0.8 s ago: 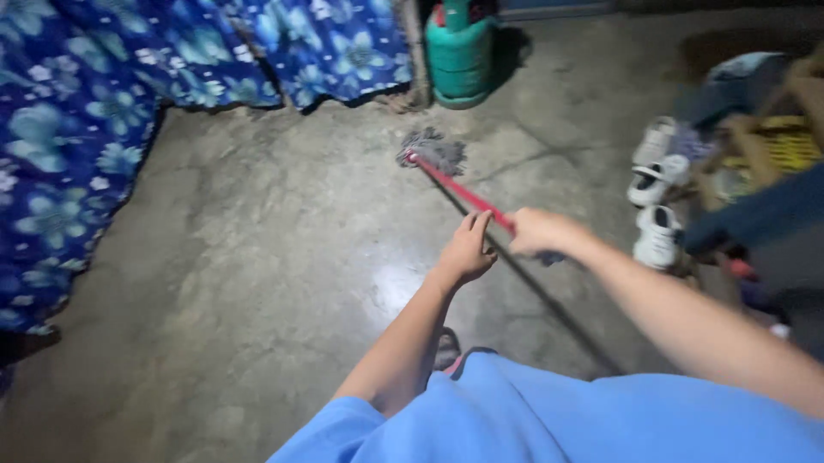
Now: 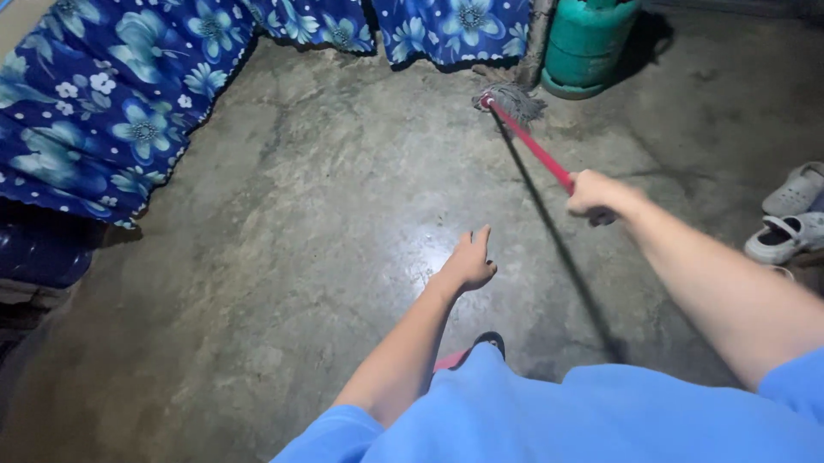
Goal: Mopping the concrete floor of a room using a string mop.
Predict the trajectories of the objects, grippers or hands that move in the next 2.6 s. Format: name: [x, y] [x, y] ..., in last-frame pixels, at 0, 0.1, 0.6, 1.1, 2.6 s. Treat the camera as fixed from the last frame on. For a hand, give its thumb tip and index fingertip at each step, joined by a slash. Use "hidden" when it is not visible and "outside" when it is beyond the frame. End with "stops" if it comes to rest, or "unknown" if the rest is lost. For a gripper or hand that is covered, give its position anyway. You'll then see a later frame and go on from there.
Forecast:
string mop with red handle: [516, 129] [516, 144] [503, 249] [508, 357] [400, 124]
left hand: [492, 269]/[485, 226] [500, 266]/[492, 223] [556, 341]/[553, 281] [604, 442]/[602, 404] [441, 197]/[438, 149]
right hand: [573, 206]/[563, 190] [572, 225]/[562, 208] [580, 362]/[568, 331] outside/[595, 447] [454, 157]/[457, 150]

